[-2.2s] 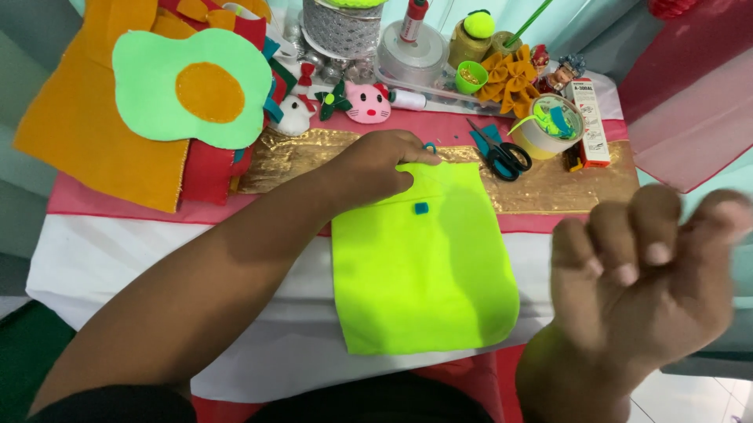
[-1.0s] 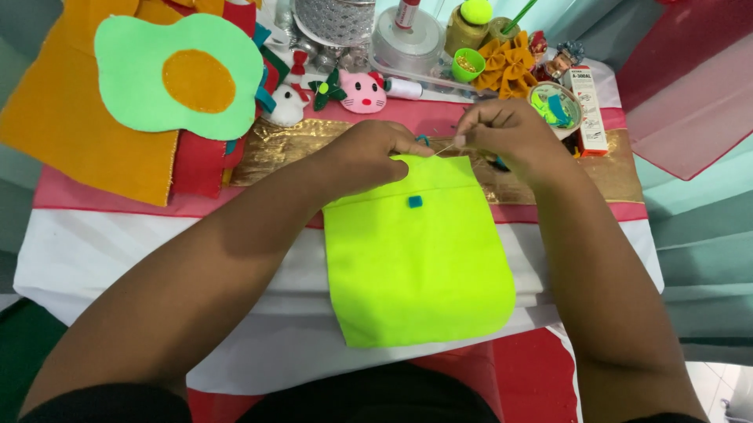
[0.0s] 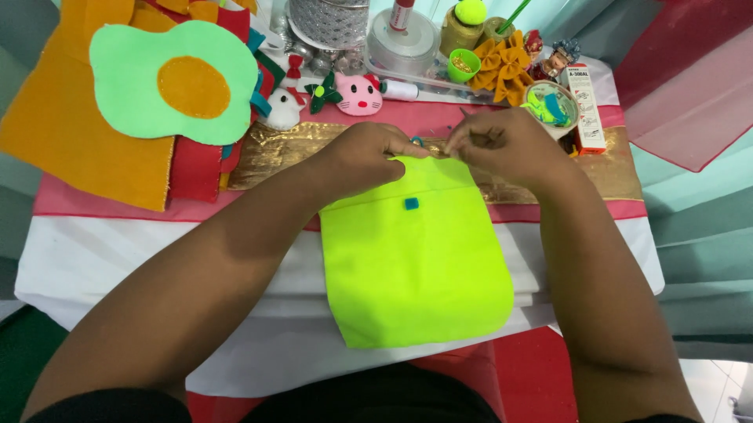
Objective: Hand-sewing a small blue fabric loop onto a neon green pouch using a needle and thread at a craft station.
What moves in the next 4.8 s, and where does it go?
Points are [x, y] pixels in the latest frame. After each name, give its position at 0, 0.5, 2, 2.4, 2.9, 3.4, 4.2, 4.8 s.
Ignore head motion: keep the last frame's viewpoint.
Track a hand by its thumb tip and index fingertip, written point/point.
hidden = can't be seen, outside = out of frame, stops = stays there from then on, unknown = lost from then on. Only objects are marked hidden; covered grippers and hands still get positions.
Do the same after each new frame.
sewing needle with thread: [446, 150] [422, 163] [429, 156] [446, 150] [461, 140] [604, 47] [682, 39] [425, 137]
left hand: [391, 173]/[427, 156] [393, 171]/[424, 154] [392, 177]/[426, 157] [392, 180]/[427, 160] [393, 180]/[430, 159] [376, 153]/[420, 136] [405, 132]/[412, 120] [403, 136]/[415, 113]
right hand: [459, 150]/[445, 145] [432, 165]/[417, 163] [438, 162]/[437, 166] [454, 152]/[452, 154] [467, 140]/[462, 140] [607, 48]/[571, 56] [676, 35]/[627, 64] [435, 132]/[419, 133]

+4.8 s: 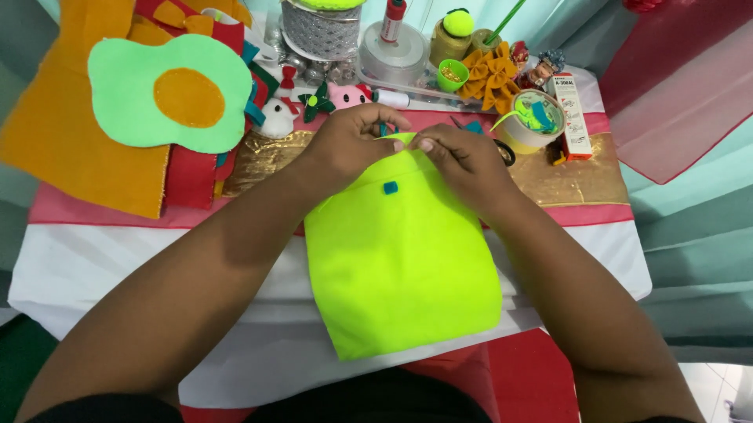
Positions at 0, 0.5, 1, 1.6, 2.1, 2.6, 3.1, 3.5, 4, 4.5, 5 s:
neon green fabric pouch with blue loop: [401, 249] [405, 248] [407, 231] [408, 236] [409, 239] [417, 243] [415, 242] stops
sewing needle with thread: [418, 145] [437, 136] [444, 184] [444, 189] [453, 176] [463, 146] [451, 123] [423, 143] [414, 148] stops
left hand: [397, 144]/[408, 122] [405, 159]/[418, 97] [375, 110]/[396, 111] [384, 117]/[419, 118] [405, 130]/[421, 123] [402, 142]/[408, 138] [394, 132]/[398, 135] [396, 136]/[400, 123] [391, 133]/[389, 142] [398, 136]/[399, 142] [397, 142]/[404, 135]
right hand: [427, 140]/[412, 142] [439, 137]/[439, 160] [453, 188]/[440, 174] [455, 192]/[447, 182] [458, 180]/[451, 173] [467, 142]/[450, 149] [462, 121]/[442, 116] [431, 148]/[418, 122] [425, 153]/[421, 146] stops

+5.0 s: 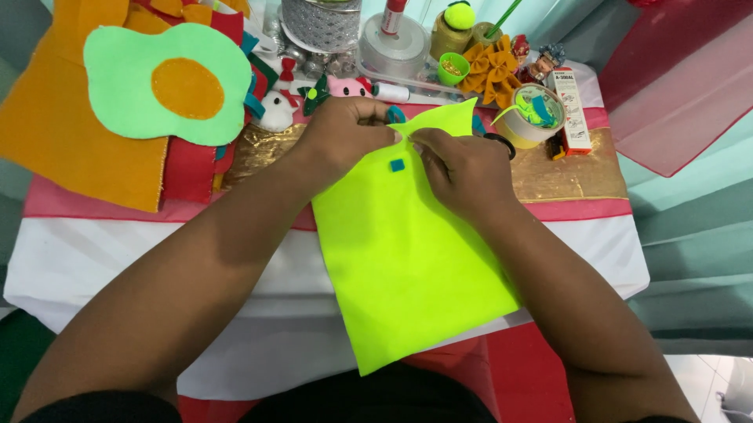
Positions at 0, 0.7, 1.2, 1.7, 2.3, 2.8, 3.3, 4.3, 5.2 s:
left hand: [397, 134]/[404, 127] [394, 133]/[402, 125] [394, 135]/[403, 127] [395, 135]/[408, 128] [401, 139]/[408, 136] [399, 139]/[404, 136] [401, 138]/[401, 136] [392, 133]/[391, 137] [394, 134]/[393, 138]
right hand: [425, 145]/[417, 139] [424, 146]/[414, 137] [426, 147]/[414, 139] [419, 151]/[416, 146] [412, 155]/[412, 150] [411, 152]/[410, 151] [411, 152]/[409, 148] [420, 144]/[405, 138] [419, 147]/[408, 140]

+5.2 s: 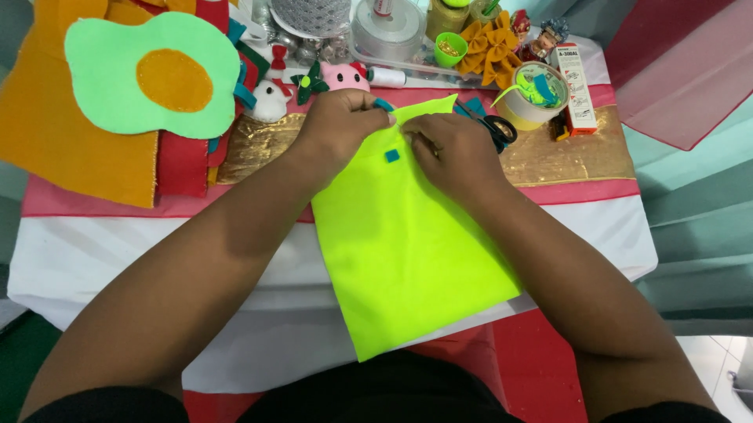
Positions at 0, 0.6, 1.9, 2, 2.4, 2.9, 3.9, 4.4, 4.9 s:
neon green fabric pouch with blue loop: [407, 231] [404, 236] [410, 249] [410, 249] [411, 250] [410, 250] [415, 239] [417, 243] [419, 248]
sewing needle with thread: [401, 132] [399, 136] [401, 149] [401, 149] [401, 151] [401, 149] [410, 137] stops
left hand: [390, 121]/[390, 125] [385, 123]/[384, 121] [387, 140]/[389, 135] [388, 141]/[389, 136] [389, 144]/[389, 139] [388, 136]/[383, 138] [399, 133]/[409, 116] [403, 135]/[411, 116] [421, 141]/[421, 127]
right hand: [417, 133]/[405, 127] [407, 139]/[403, 133] [409, 151]/[396, 147] [410, 151]/[399, 149] [411, 154]/[401, 152] [410, 147]/[402, 145] [419, 142]/[413, 132] [418, 133]/[414, 131] [416, 135]/[404, 128]

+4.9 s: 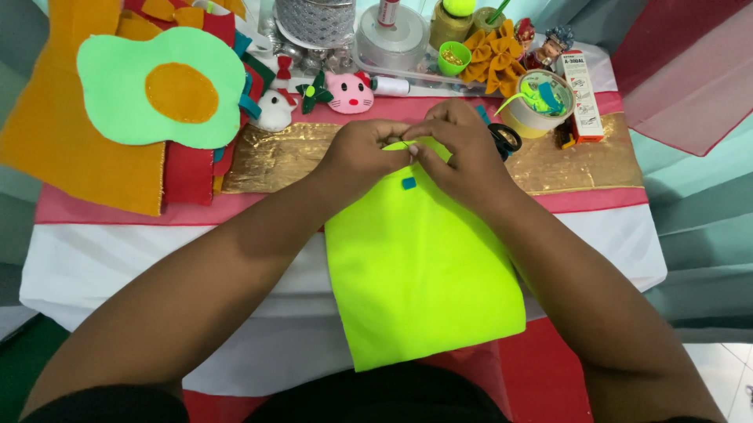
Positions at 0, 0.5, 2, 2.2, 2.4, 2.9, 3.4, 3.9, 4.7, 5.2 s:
sewing needle with thread: [408, 145] [411, 143] [679, 54] [558, 75] [445, 141] [429, 144] [452, 121] [475, 135] [413, 146] [412, 147]
left hand: [422, 150]/[422, 136] [416, 159]/[422, 140] [402, 163]/[428, 141] [402, 164]/[428, 139] [407, 164]/[426, 134] [406, 158]/[422, 129] [407, 163]/[419, 135] [395, 146]/[415, 128] [400, 131]/[407, 115] [399, 132]/[406, 114]
right hand: [417, 144]/[405, 137] [415, 141]/[412, 145] [681, 63]/[667, 52] [557, 82]/[562, 73] [451, 142]/[450, 130] [436, 151]/[429, 142] [460, 128]/[454, 119] [483, 134]/[474, 127] [423, 145]/[420, 141] [421, 148]/[421, 146]

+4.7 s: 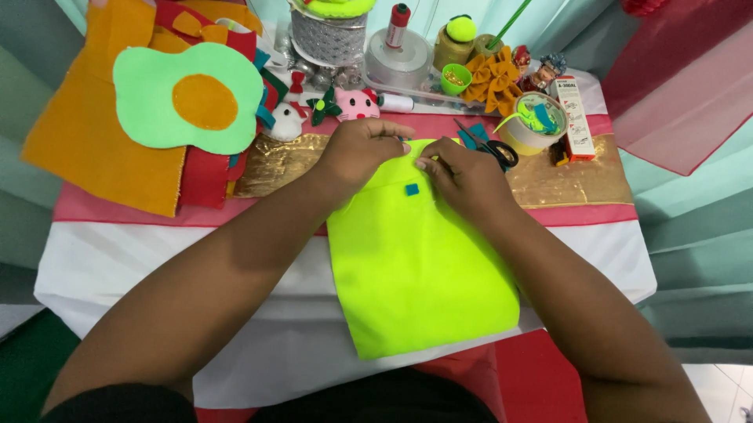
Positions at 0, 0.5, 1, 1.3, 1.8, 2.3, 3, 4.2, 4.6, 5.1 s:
sewing needle with thread: [416, 160] [416, 161] [417, 161] [417, 162] [418, 163] [421, 156] [424, 163] [457, 137] [463, 124] [402, 145]
left hand: [406, 145]/[412, 131] [405, 146]/[411, 130] [405, 147]/[412, 130] [404, 148]/[412, 130] [401, 151]/[409, 132] [407, 158]/[418, 128] [406, 156]/[416, 113] [396, 158]/[411, 107] [394, 160]/[407, 111] [415, 172]/[411, 85]
right hand: [426, 159]/[424, 156] [424, 163]/[425, 160] [424, 161]/[420, 162] [420, 165]/[419, 166] [420, 165]/[420, 167] [424, 157]/[426, 153] [430, 165]/[428, 136] [464, 134]/[461, 140] [491, 127]/[491, 98] [409, 144]/[405, 118]

